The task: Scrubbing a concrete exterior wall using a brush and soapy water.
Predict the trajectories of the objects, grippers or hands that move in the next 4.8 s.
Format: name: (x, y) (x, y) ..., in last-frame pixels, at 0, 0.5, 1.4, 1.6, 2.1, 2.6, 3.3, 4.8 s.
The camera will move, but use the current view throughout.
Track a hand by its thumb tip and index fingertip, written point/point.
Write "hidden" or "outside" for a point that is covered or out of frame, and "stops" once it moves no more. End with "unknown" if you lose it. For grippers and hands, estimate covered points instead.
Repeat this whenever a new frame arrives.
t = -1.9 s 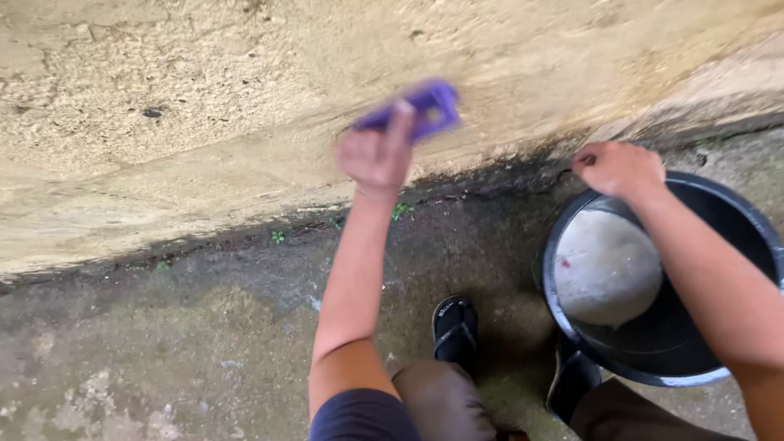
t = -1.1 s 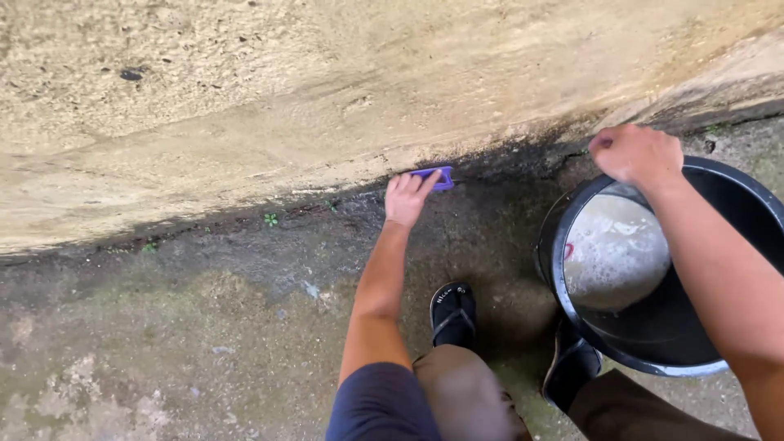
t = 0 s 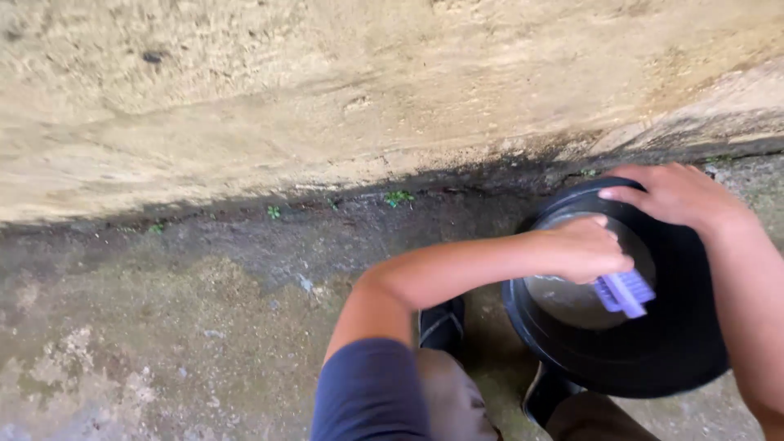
purple scrub brush: (621, 288) (615, 252) (426, 172) (476, 158) (504, 155) (524, 147) (393, 151) (381, 144)
black plastic bucket: (622, 285) (618, 272) (684, 267) (684, 267) (684, 267) (684, 267) (684, 267) (642, 261)
left hand: (594, 276)/(604, 271) (589, 274)/(589, 265) (439, 184)/(426, 185) (480, 177)/(479, 163) (504, 173)/(501, 162) (517, 163)/(511, 151) (408, 163)/(401, 158) (390, 166)/(381, 149)
right hand: (604, 194)/(608, 175) (604, 183)/(617, 159) (560, 154)/(576, 130) (592, 139)/(581, 126) (586, 145)/(576, 121) (589, 150)/(582, 118) (591, 147)/(589, 113) (571, 191)/(560, 167)

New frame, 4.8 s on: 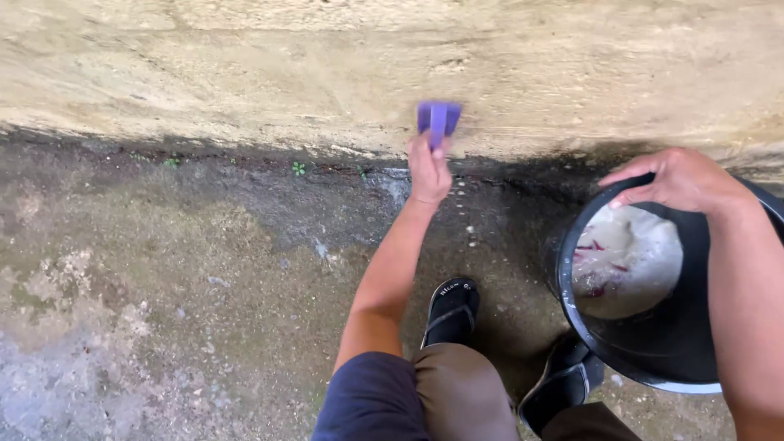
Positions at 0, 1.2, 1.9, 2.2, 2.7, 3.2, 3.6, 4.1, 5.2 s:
purple scrub brush: (437, 123) (463, 110) (438, 166) (502, 161) (443, 166) (400, 159) (454, 164) (583, 185) (528, 165)
left hand: (440, 146)/(436, 128) (462, 137)/(460, 126) (442, 173)/(441, 165) (494, 172)/(492, 163) (438, 175)/(432, 180) (395, 168)/(395, 173) (443, 178)/(452, 173) (589, 227)/(573, 224) (524, 172)/(530, 162)
right hand: (610, 207)/(602, 183) (593, 132)/(606, 149) (605, 136)/(612, 147) (610, 134)/(614, 141) (612, 136)/(619, 143) (615, 133)/(616, 140) (610, 130)/(616, 137) (604, 122)/(586, 126) (628, 155)/(621, 158)

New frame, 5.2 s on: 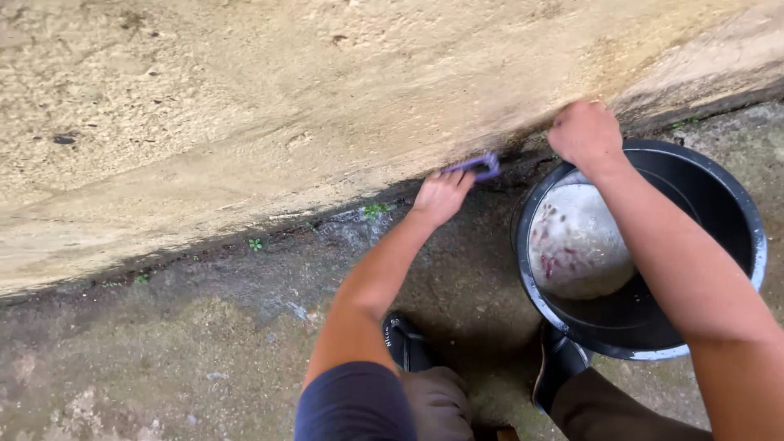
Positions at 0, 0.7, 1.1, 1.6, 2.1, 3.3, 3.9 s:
purple scrub brush: (472, 169) (499, 151) (517, 145) (513, 151) (516, 152) (567, 235) (542, 78)
left hand: (471, 178)/(472, 166) (491, 167)/(490, 158) (496, 163)/(505, 155) (496, 168)/(507, 156) (500, 172)/(515, 156) (572, 231)/(575, 229) (543, 105)/(553, 71)
right hand: (561, 122)/(557, 125) (569, 122)/(567, 123) (567, 119)/(569, 125) (571, 119)/(572, 128) (586, 117)/(583, 125) (575, 137)/(578, 140) (566, 133)/(567, 128)

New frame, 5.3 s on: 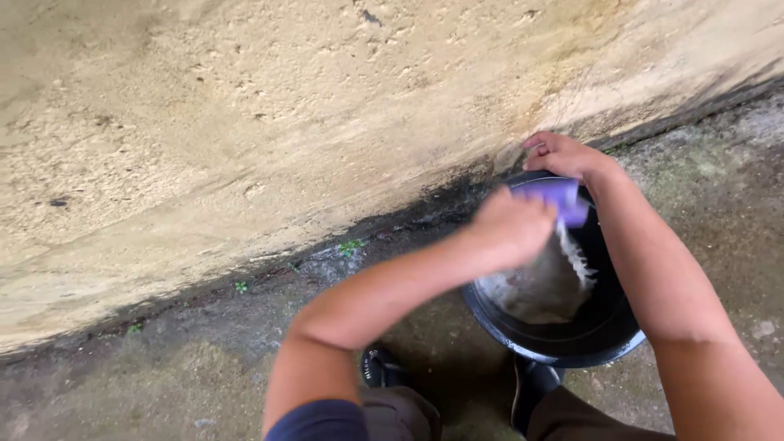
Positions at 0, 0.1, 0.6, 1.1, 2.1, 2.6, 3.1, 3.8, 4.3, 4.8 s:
purple scrub brush: (548, 202) (531, 93) (485, 92) (459, 148) (512, 157) (488, 195) (551, 243) (551, 196) (480, 136) (492, 159)
left hand: (534, 227)/(543, 212) (501, 136)/(574, 81) (475, 135)/(516, 106) (455, 170)/(488, 150) (490, 181)/(531, 164) (484, 204)/(478, 184) (371, 128)/(374, 118) (402, 116)/(405, 110) (416, 116)/(416, 105) (402, 123)/(407, 113)
right hand: (531, 171)/(526, 152) (533, 168)/(528, 145) (531, 166)/(531, 147) (536, 168)/(545, 147) (578, 158)/(603, 125) (476, 222)/(476, 168) (557, 245)/(540, 233) (563, 210)/(553, 194) (485, 133)/(490, 133) (496, 150)/(506, 148)

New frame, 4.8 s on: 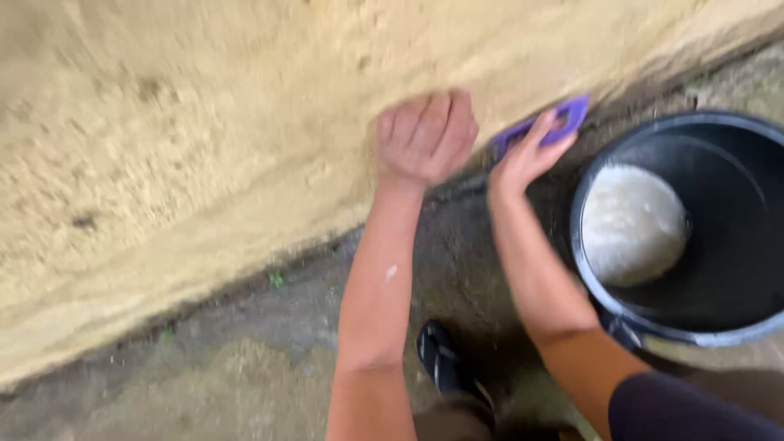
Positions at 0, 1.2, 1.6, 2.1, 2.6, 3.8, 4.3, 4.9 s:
purple scrub brush: (543, 127) (536, 151) (480, 194) (624, 181) (588, 112) hidden hidden (720, 207)
left hand: (457, 104)/(464, 92) (508, 185)/(509, 175) (486, 185)/(486, 175) (417, 158)/(415, 155) (402, 144)/(397, 138) (425, 152)/(414, 142) (426, 158)/(418, 153) (468, 199)/(463, 192)
right hand: (549, 117)/(559, 113) (543, 138)/(561, 132) (477, 189)/(483, 185) (735, 125)/(712, 108) (545, 137)/(572, 127) (378, 209)/(381, 197) (401, 195)/(409, 184) (691, 209)/(685, 206)

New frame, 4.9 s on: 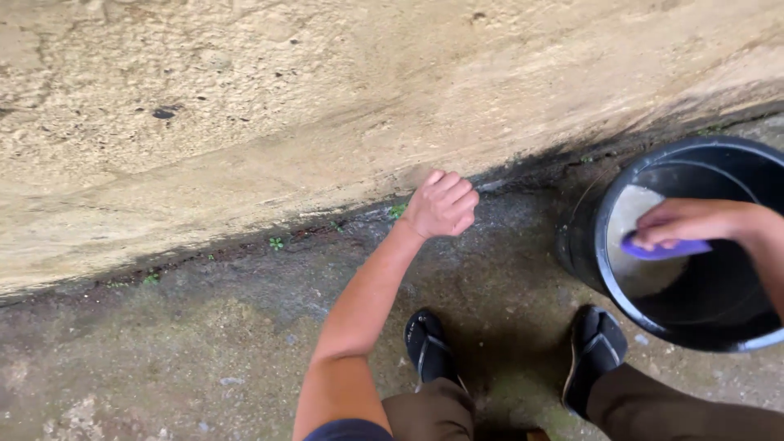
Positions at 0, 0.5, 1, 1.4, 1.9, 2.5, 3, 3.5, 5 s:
purple scrub brush: (664, 246) (626, 186) (482, 162) (463, 153) (391, 184) (358, 201) (388, 203) (406, 191) hidden
left hand: (471, 205)/(468, 197) (496, 204)/(499, 205) (479, 179)/(457, 154) (481, 190)/(463, 168) (389, 198)/(402, 184) (362, 206)/(368, 208) (391, 206)/(397, 195) (410, 205)/(410, 195) (606, 245)/(614, 244)
right hand: (643, 245)/(636, 243) (623, 156)/(613, 167) (505, 162)/(489, 163) (481, 144)/(472, 148) (545, 138)/(553, 124) (597, 115)/(608, 126) (587, 120)/(601, 129) (592, 116)/(613, 138) (604, 137)/(615, 149)

